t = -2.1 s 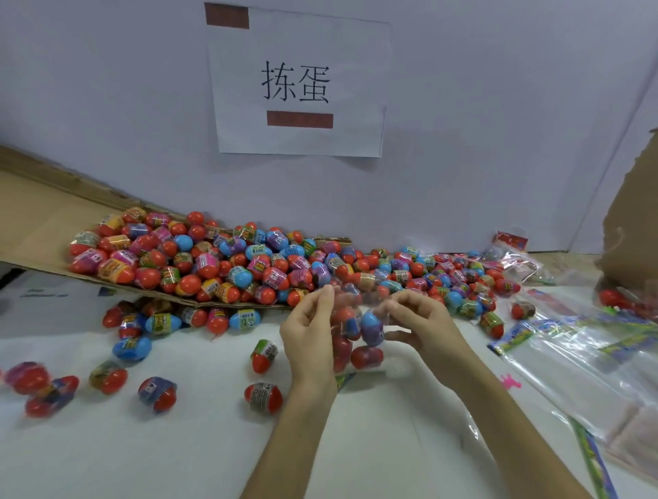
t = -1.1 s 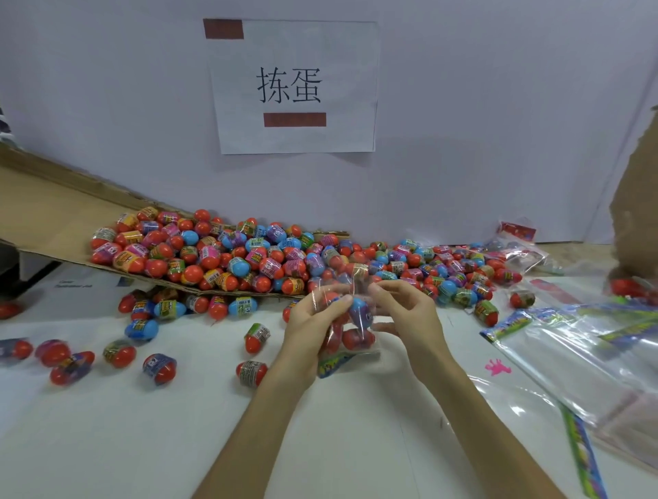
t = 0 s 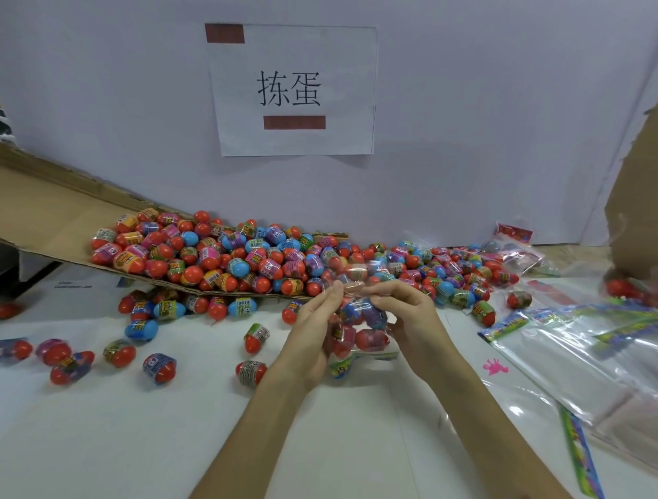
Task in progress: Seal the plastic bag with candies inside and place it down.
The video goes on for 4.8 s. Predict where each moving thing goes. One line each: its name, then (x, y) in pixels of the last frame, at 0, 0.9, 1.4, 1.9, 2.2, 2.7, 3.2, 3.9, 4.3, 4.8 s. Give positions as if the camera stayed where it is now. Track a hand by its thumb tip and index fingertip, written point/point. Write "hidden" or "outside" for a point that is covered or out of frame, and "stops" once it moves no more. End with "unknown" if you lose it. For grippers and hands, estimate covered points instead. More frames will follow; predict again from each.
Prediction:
clear plastic bag filled with candy eggs: (360, 325) (381, 338) (388, 340) (389, 344) (386, 341) (375, 320) (360, 315) (372, 299) (358, 310) (358, 316)
left hand: (345, 282)/(354, 284) (366, 316)/(374, 316) (362, 325)/(371, 338) (361, 322)/(361, 344) (379, 304)/(371, 341) (352, 290)/(341, 317) (360, 314)/(351, 296) (345, 290)/(351, 287) (340, 285)/(341, 281) (344, 284)/(348, 285)
right hand: (368, 299)/(362, 295) (388, 295)/(389, 302) (391, 297)/(397, 303) (392, 308)/(406, 310) (408, 303)/(409, 314) (383, 285)/(362, 266) (366, 285)/(351, 295) (392, 276)/(383, 278) (401, 285)/(390, 271) (383, 283)/(379, 287)

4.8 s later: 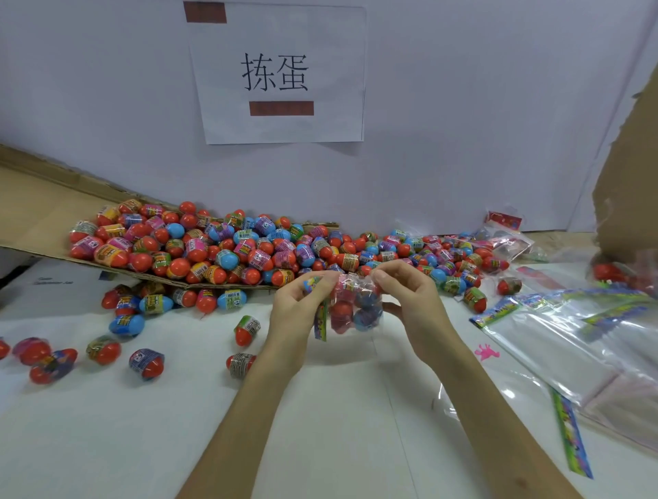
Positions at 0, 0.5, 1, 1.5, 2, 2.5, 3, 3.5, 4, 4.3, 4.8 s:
clear plastic bag filled with candy eggs: (351, 306) (351, 308) (356, 317) (352, 320) (359, 327) (347, 308) (349, 303) (344, 307) (340, 295) (353, 299) (371, 304)
left hand: (335, 273)/(340, 274) (326, 271)/(335, 275) (349, 289)/(352, 290) (339, 284)/(344, 284) (346, 287)/(350, 290) (332, 282)/(334, 278) (326, 272)/(327, 278) (308, 265)/(316, 272) (290, 274)/(296, 270) (305, 280)/(311, 269) (328, 269)/(333, 263)
right hand: (375, 271)/(370, 275) (385, 266)/(380, 269) (373, 273)/(365, 277) (364, 276)/(358, 281) (358, 280)/(357, 284) (361, 272)/(358, 268) (377, 268)/(374, 270) (370, 265)/(370, 277) (365, 279)/(360, 287) (364, 275)/(364, 292) (373, 272)/(368, 277)

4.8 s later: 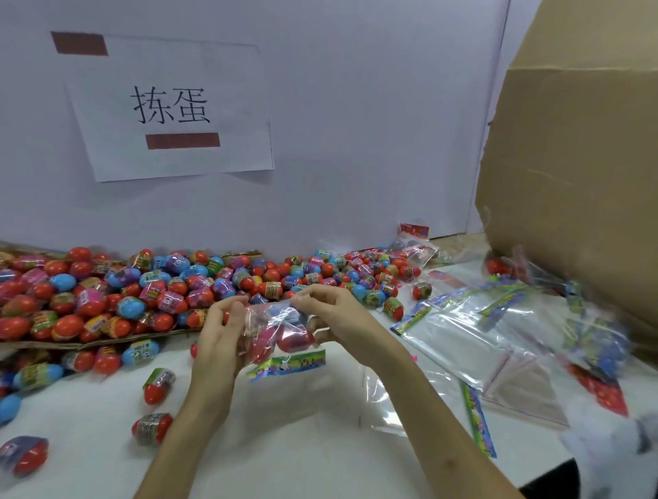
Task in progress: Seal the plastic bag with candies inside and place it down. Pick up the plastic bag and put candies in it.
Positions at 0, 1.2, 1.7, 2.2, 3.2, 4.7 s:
clear plastic bag filled with candy eggs: (281, 337) (325, 353) (472, 235) stops
clear plastic bag with colorful header: (425, 403) (425, 403) (425, 403) (410, 401) (292, 350) (265, 364)
left hand: (243, 304)/(249, 297) (265, 321)/(265, 292) (268, 326)/(280, 307) (285, 328)/(292, 319) (290, 343)/(292, 351) (266, 321)/(266, 329)
right hand: (290, 299)/(288, 305) (325, 312)/(322, 317) (371, 281)/(358, 276) (372, 371)/(358, 367) (320, 305)/(322, 287) (334, 277)/(329, 286)

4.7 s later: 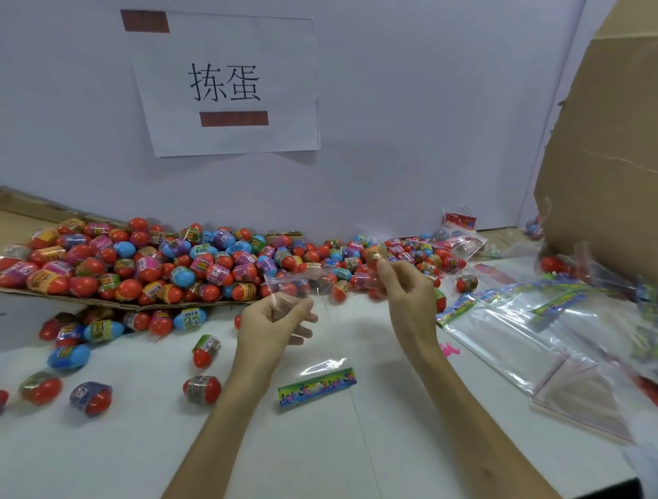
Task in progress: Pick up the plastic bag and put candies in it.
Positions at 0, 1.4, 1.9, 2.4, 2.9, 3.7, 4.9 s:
red candy egg with orange wrapper: (376, 257) (332, 308) (302, 316) (299, 338) (296, 341) hidden hidden
red candy egg with pink wrapper: hidden hidden hidden (363, 282) (344, 294) (326, 291) (332, 294)
blue candy egg with green wrapper: hidden (395, 282) (395, 282) (395, 282) (374, 301) (357, 295) (357, 297)
left hand: (308, 299)/(307, 307) (340, 320)/(334, 301) (327, 311)/(321, 306) (311, 299)/(315, 301) (310, 296)/(314, 300) (323, 316)/(321, 301) (331, 323)/(326, 297)
right hand: (379, 261)/(372, 270) (323, 308)/(337, 310) (321, 305)/(309, 303) (374, 293)/(388, 265) (353, 303)/(356, 292) (341, 297)/(339, 274) (334, 304)/(336, 282)

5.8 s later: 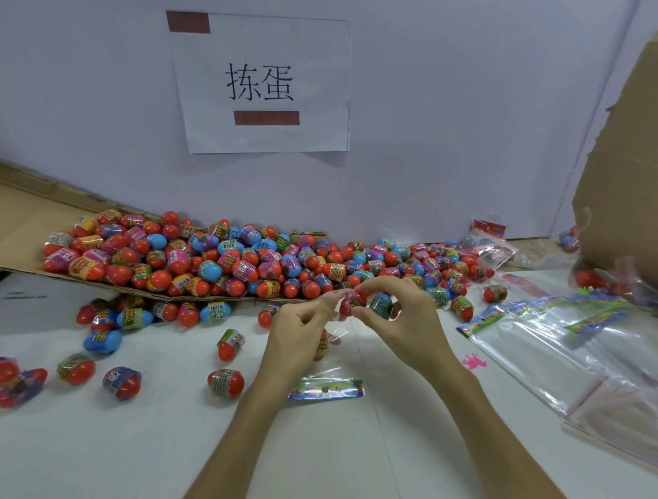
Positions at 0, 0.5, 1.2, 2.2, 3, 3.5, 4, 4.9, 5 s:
clear plastic bag with colorful header: (329, 348) (329, 351) (329, 357) (331, 354) (336, 360) (333, 354) (331, 357) (355, 311) (353, 312)
red candy egg with orange wrapper: (320, 345) (324, 352) (326, 355) (326, 363) (334, 372) (329, 368) (330, 371) (348, 332) (348, 331)
red candy egg with pink wrapper: (351, 303) (356, 289) (347, 318) (346, 337) (350, 347) (346, 343) (347, 349) (370, 316) (369, 315)
blue candy egg with green wrapper: (380, 306) (389, 297) (379, 315) (380, 298) (327, 343) (321, 340) (321, 342) (340, 310) (339, 310)
red candy egg with green-grey wrapper: (463, 309) (463, 309) (463, 309) (463, 309) (463, 309) (445, 296) (343, 315) (360, 287) (358, 287)
left hand: (335, 292)/(348, 292) (344, 298)/(348, 299) (345, 305)/(356, 305) (325, 285)/(347, 293) (336, 288)/(354, 302) (319, 282)/(344, 293) (330, 284)/(354, 294) (369, 344)/(358, 308) (364, 338)/(355, 304)
right hand: (352, 309)/(355, 290) (358, 296)/(370, 279) (354, 317)/(344, 299) (364, 305)/(368, 279) (350, 301)/(340, 307) (426, 300)/(424, 286) (347, 308)/(348, 298) (367, 295)/(376, 281) (363, 298)/(377, 273)

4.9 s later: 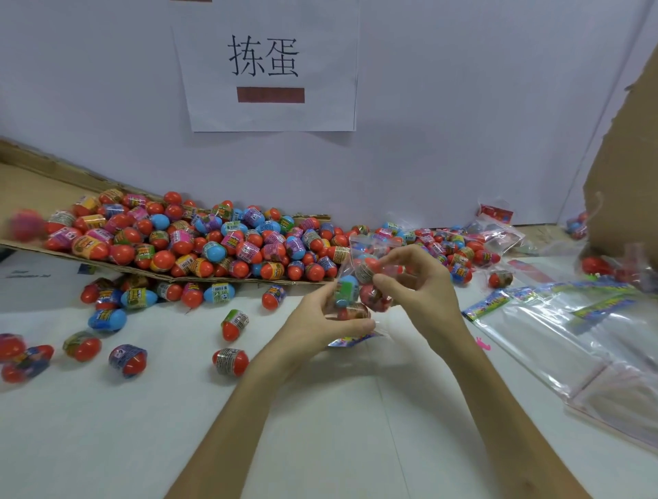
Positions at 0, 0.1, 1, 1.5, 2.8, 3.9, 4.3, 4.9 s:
clear plastic bag with colorful header: (360, 293) (358, 295) (354, 291) (351, 313) (326, 296) (346, 313) (346, 315) (353, 317)
red candy egg with orange wrapper: (353, 314) (352, 313) (342, 316) hidden (317, 319) (332, 333) (330, 335) (340, 341)
red candy egg with pink wrapper: (375, 298) (373, 298) (367, 302) (363, 331) hidden (361, 330) (362, 335) (370, 335)
blue candy egg with green wrapper: (345, 291) (344, 292) (336, 289) (343, 305) (316, 296) (336, 310) (333, 310) (337, 317)
red candy egg with green-grey wrapper: (366, 269) (364, 268) (367, 274) (371, 307) (344, 280) (363, 301) (362, 304) (366, 308)
left hand: (373, 326)/(363, 291) (368, 320)/(359, 286) (355, 287)/(358, 285) (362, 296)/(370, 285) (318, 266)/(331, 266) (342, 274)/(353, 283) (339, 278)/(350, 275) (320, 274)/(335, 267)
right hand: (373, 277)/(382, 263) (369, 280)/(383, 255) (364, 289)/(367, 253) (358, 293)/(363, 279) (335, 296)/(346, 295) (361, 282)/(359, 286) (361, 282)/(363, 279) (373, 267)/(371, 273)

